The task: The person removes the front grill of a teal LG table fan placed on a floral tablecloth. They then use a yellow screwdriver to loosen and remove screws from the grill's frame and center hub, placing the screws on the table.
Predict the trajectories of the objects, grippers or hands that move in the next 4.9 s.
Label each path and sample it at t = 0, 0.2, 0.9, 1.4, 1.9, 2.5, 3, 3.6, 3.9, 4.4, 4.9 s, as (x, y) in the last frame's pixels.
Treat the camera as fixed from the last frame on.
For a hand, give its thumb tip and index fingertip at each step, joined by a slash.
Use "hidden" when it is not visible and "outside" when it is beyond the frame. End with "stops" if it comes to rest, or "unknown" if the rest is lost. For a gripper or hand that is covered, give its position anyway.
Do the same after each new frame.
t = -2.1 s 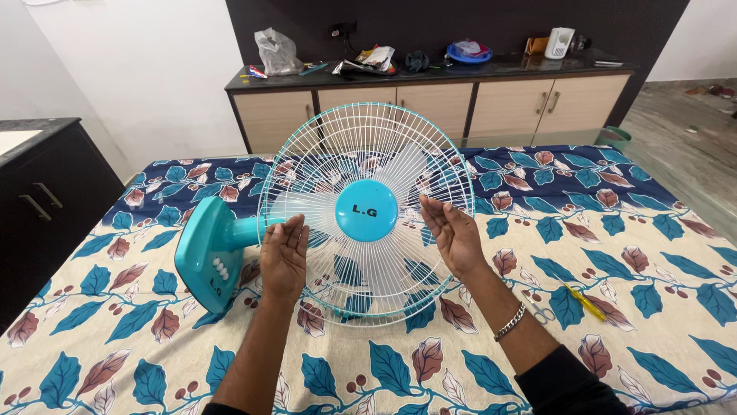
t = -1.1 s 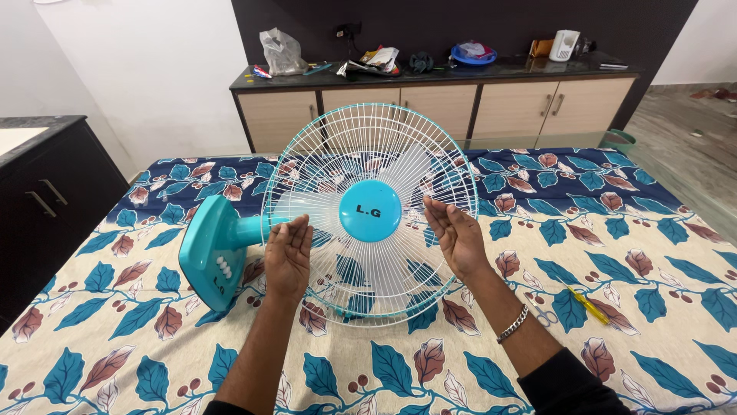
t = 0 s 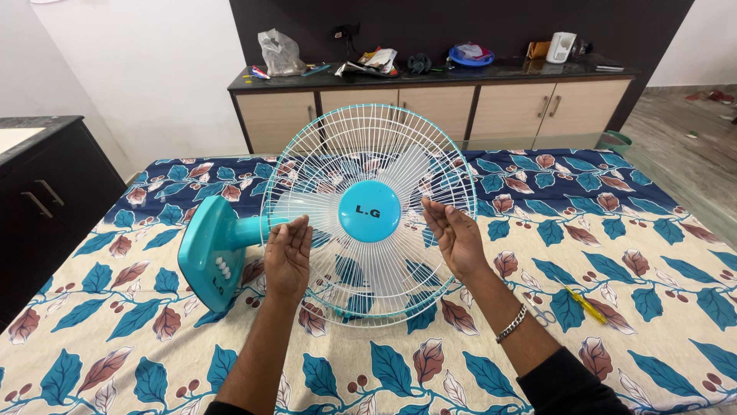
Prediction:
left hand: (281, 230)/(290, 224) (281, 229)/(289, 225) (281, 230)/(289, 225) (280, 229)/(289, 225) (281, 229)/(289, 224) (289, 226)/(286, 221) (285, 238)/(267, 223) (288, 238)/(267, 227) (291, 241)/(267, 230) (283, 235)/(269, 235) (281, 239)/(265, 237)

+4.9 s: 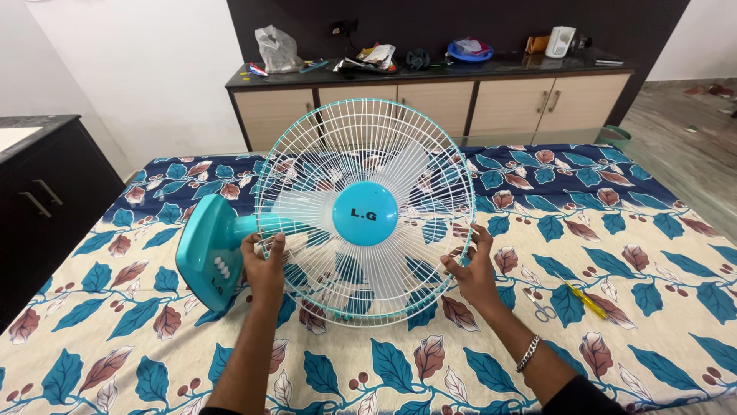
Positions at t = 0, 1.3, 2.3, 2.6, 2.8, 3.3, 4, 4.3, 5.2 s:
left hand: (280, 238)/(264, 236) (275, 233)/(260, 243) (265, 223)/(253, 238) (268, 218)/(252, 227) (270, 210)/(259, 236) (271, 216)/(259, 242) (259, 217)/(254, 235) (259, 222)/(254, 241) (285, 239)/(264, 231)
right hand: (442, 257)/(471, 224) (429, 256)/(467, 219) (427, 249)/(465, 220) (428, 249)/(469, 217) (426, 248)/(467, 226) (427, 250)/(469, 228) (424, 245)/(464, 215) (424, 239)/(463, 215) (439, 223)/(459, 213)

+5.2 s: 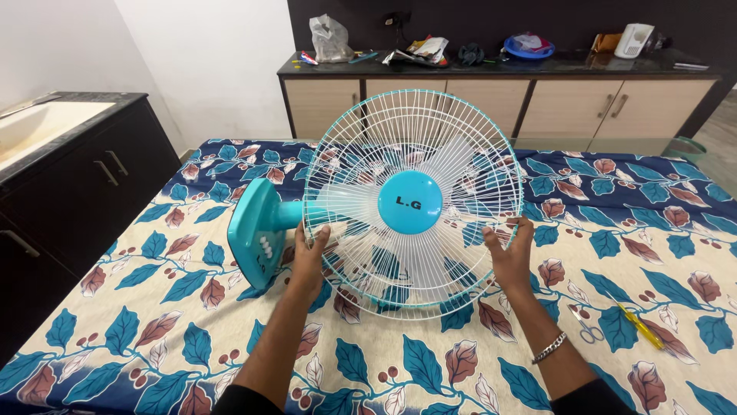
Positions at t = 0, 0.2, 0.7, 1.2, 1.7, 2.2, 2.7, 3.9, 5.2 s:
teal LG table fan: (371, 210) (368, 208) (344, 203) (280, 198) (267, 220) (266, 220) (264, 225) (260, 229) (274, 217)
teal-rimmed front fan grill: (410, 202) (407, 201) (382, 191) (319, 183) (302, 202) (304, 205) (302, 207) (302, 220) (391, 166)
left hand: (326, 229)/(307, 220) (324, 229)/(304, 218) (298, 226)/(276, 213) (233, 226)/(207, 216) (224, 250)/(195, 243) (222, 244)/(201, 244) (215, 239)/(200, 247) (198, 243)/(190, 258) (288, 259)/(240, 207)
right hand: (485, 229)/(507, 220) (480, 229)/(505, 215) (459, 218)/(484, 200) (395, 208)/(423, 186) (381, 214)/(400, 197) (381, 225)/(401, 202) (388, 225)/(407, 203) (384, 245)/(420, 201) (530, 205)/(476, 190)

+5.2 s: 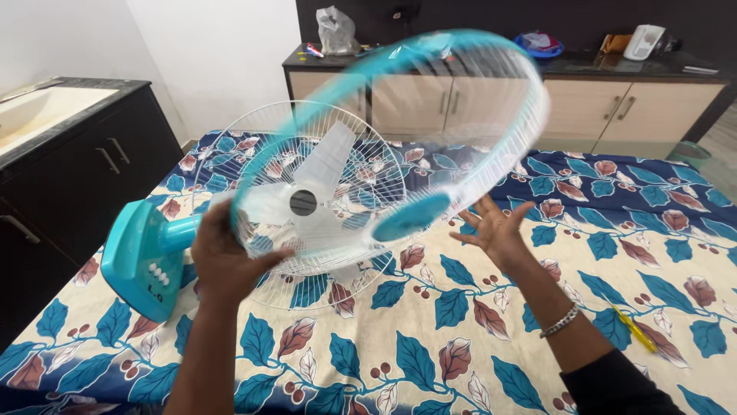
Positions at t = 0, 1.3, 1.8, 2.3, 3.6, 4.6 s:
teal LG table fan: (271, 211) (271, 211) (271, 211) (267, 205) (178, 158) (64, 198)
teal-rimmed front fan grill: (394, 161) (506, 278) (506, 283) stops
left hand: (287, 252)/(240, 198) (218, 233)/(186, 233) (195, 250)/(197, 253) (219, 251)/(216, 242) (173, 234)/(175, 223) (134, 257)/(129, 246)
right hand: (531, 205)/(477, 188) (605, 276)/(627, 263) (428, 240)/(435, 221) (389, 246)/(398, 226) (382, 247)/(381, 229) (431, 328)/(424, 306)

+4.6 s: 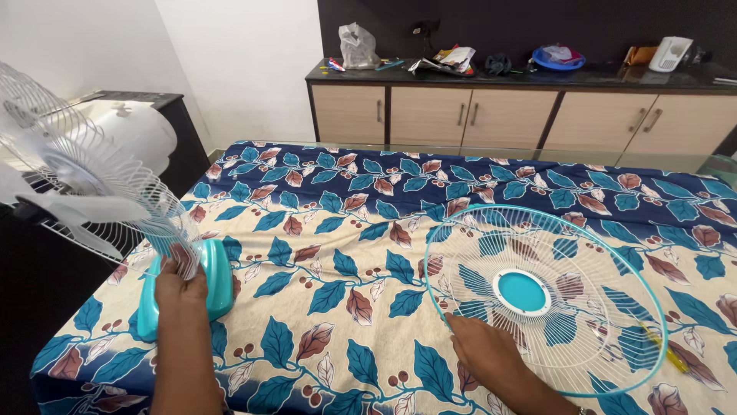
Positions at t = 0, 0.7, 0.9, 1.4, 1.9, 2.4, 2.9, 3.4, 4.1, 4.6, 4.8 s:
teal LG table fan: (115, 202) (135, 219) stops
teal-rimmed front fan grill: (527, 294) (386, 259) (384, 257) (387, 258) (389, 256) (398, 244) (394, 237) (397, 237) (392, 227) (391, 233) (392, 235)
yellow screwdriver: (661, 344) (661, 344) (661, 344) (647, 322) (552, 320) (425, 318) (390, 305) (385, 307) (396, 311) (393, 309) (383, 310)
left hand: (170, 259)/(165, 249) (293, 268)/(287, 267) (297, 263)/(277, 257) (300, 263)/(294, 275) (296, 267)/(303, 269) (334, 273)/(328, 273) (345, 280)/(341, 281) (354, 282)/(361, 292) (352, 285)/(355, 283) stops
right hand: (456, 338)/(447, 315) (414, 342)/(394, 332) (417, 338)/(416, 308) (607, 320)/(632, 314) (577, 278)/(574, 273) (419, 328)/(397, 297) (396, 315)/(385, 311) (394, 315)/(387, 313) stops

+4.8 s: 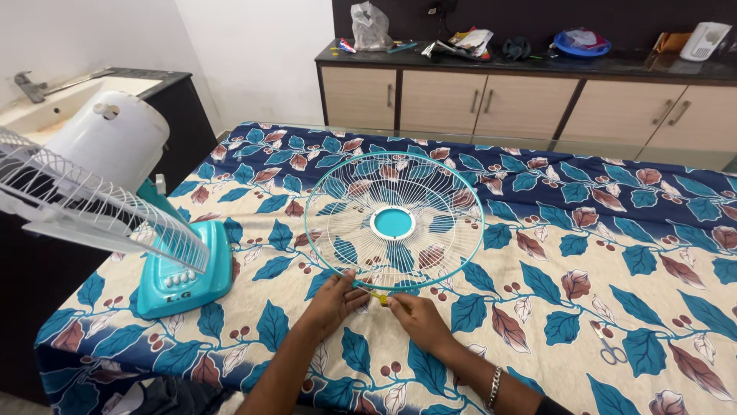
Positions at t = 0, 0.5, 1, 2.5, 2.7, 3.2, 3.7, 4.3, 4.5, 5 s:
teal-rimmed front fan grill: (394, 222) (394, 219) (394, 218) (395, 213) (391, 215) (386, 218) (384, 217) (384, 216) (384, 217) (378, 218)
yellow screwdriver: (381, 299) (378, 293) (378, 290) (387, 282) (379, 288) stops
right hand: (389, 302)/(387, 299) (389, 297)/(386, 305) (390, 297)/(389, 298) (392, 291)/(391, 282) (389, 286)/(385, 288) (379, 305)/(378, 295) (380, 292)/(382, 300) (382, 295)/(385, 296) (379, 296)/(381, 287) (376, 301)/(379, 292)

